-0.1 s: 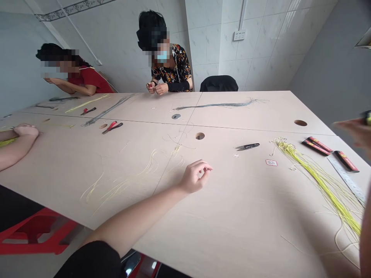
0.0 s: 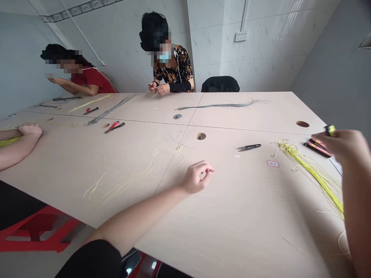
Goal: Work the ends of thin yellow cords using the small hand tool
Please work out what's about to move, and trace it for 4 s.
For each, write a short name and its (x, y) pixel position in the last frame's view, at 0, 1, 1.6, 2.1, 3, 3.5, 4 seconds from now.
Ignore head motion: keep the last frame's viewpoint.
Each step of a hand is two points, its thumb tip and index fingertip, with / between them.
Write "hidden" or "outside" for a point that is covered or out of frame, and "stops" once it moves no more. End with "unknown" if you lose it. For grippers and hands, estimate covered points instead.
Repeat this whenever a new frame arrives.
black and yellow thread snips: (330, 131) (244, 162) (243, 161) (243, 161) (226, 165) (225, 167) (224, 168)
thin yellow cord: hidden hidden (186, 154) (186, 153) (212, 173) stops
left hand: (210, 172)/(214, 175) (180, 149)/(182, 147) (188, 152)/(190, 153) (185, 151)/(187, 153) (202, 167)/(209, 173) (205, 169)/(209, 174) (207, 170)/(210, 175)
right hand: (309, 140)/(317, 147) (243, 163)/(236, 161) (241, 163)/(237, 161) (241, 163)/(237, 160) (213, 171)/(213, 174) (214, 177)/(214, 178) (214, 176)/(214, 178)

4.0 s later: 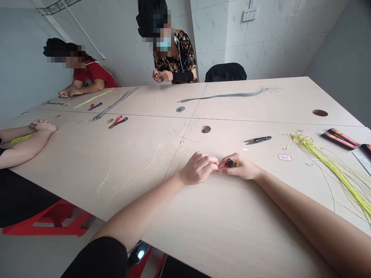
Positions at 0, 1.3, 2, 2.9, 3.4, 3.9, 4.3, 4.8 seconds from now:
black and yellow thread snips: (231, 163) (230, 157) (228, 157) (231, 152) (224, 157) (222, 161) stops
thin yellow cord: (219, 170) (216, 161) (217, 161) (214, 157) (211, 155) (213, 158) stops
left hand: (212, 165)/(215, 170) (215, 163)/(214, 167) (216, 162)/(212, 167) (213, 159)/(209, 164) (211, 156)/(207, 163) (213, 159)/(209, 166) stops
right hand: (220, 171)/(220, 173) (218, 159)/(220, 163) (221, 160)/(219, 163) (222, 156)/(220, 158) (221, 152)/(224, 163) (218, 160)/(226, 167) stops

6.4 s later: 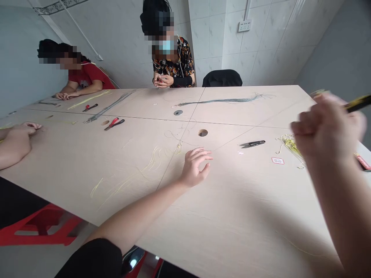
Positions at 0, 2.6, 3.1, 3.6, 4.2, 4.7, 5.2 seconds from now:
black and yellow thread snips: hidden hidden hidden hidden (236, 145) (224, 150) (222, 151)
left hand: (209, 163)/(213, 161) (199, 158)/(204, 152) (201, 158)/(206, 156) (208, 168)/(212, 171) (204, 164)/(207, 164) (173, 153)/(177, 153) (175, 151)/(178, 153)

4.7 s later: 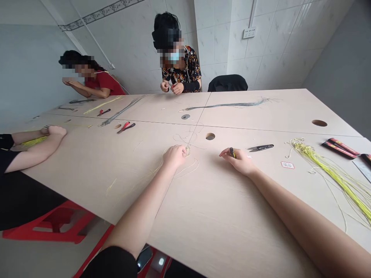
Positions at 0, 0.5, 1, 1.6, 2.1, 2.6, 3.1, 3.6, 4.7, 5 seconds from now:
black and yellow thread snips: (232, 153) (230, 154) (233, 155) (228, 167) (225, 170) (227, 165) (230, 161) (230, 161) (225, 163) (223, 164)
thin yellow cord: hidden (188, 151) (199, 153) (213, 162) (217, 164) (219, 162) (219, 163) (218, 164) (214, 158) (216, 159)
left hand: (181, 155)/(186, 155) (183, 154)/(187, 155) (201, 152)/(203, 153) (212, 161)/(214, 160) (214, 164)/(217, 164) (217, 163)/(217, 162) (220, 166)/(218, 168) (218, 164)/(216, 169) (215, 159)/(210, 167) (217, 161)/(212, 169)
right hand: (223, 154)/(221, 158) (222, 157)/(219, 160) (223, 156)/(220, 158) (220, 167)/(215, 165) (223, 170)/(218, 171) (222, 167)/(222, 169) (223, 164)/(222, 166) (223, 164)/(220, 166) (220, 158)/(225, 168) (221, 162)/(228, 167)

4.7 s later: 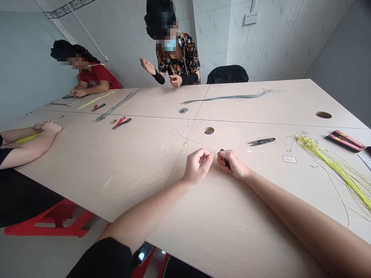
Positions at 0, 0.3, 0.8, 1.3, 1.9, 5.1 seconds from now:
black and yellow thread snips: (224, 158) (222, 159) (221, 157) (220, 157) (234, 151) (337, 126)
left hand: (214, 154)/(208, 163) (216, 156)/(211, 164) (216, 156)/(212, 164) (216, 156)/(211, 163) (217, 156)/(211, 164) (201, 154)/(203, 156)
right hand: (219, 153)/(225, 164) (220, 158)/(228, 163) (218, 156)/(227, 161) (218, 156)/(227, 162) (218, 152)/(216, 153) (325, 138)/(340, 134)

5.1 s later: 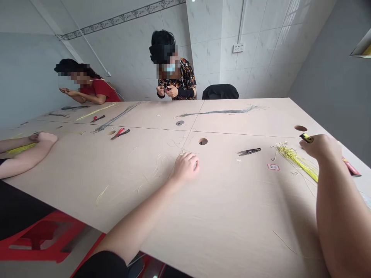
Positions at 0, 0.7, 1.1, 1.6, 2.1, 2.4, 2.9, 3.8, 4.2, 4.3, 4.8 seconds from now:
black and yellow thread snips: (306, 138) (232, 157) (232, 156) (233, 156) (220, 167) (218, 170) (217, 170) (221, 164) (221, 163) (221, 163) (223, 159)
thin yellow cord: hidden hidden hidden (188, 155) (203, 166) (205, 169) (209, 171) (211, 167) stops
left hand: (195, 163)/(197, 165) (178, 156)/(179, 159) (180, 158)/(182, 161) (187, 155)/(189, 158) (203, 164)/(204, 169) (203, 167)/(205, 171) (206, 168)/(207, 173) (212, 169)/(209, 175) (211, 168)/(207, 175) stops
right hand: (300, 148)/(309, 145) (227, 160)/(224, 160) (228, 159)/(225, 161) (228, 159)/(225, 161) (212, 170)/(210, 170) (214, 174)/(209, 174) (214, 174)/(215, 177) (213, 166)/(217, 171) (212, 166)/(211, 170) (212, 166)/(211, 170) (213, 163)/(212, 166)

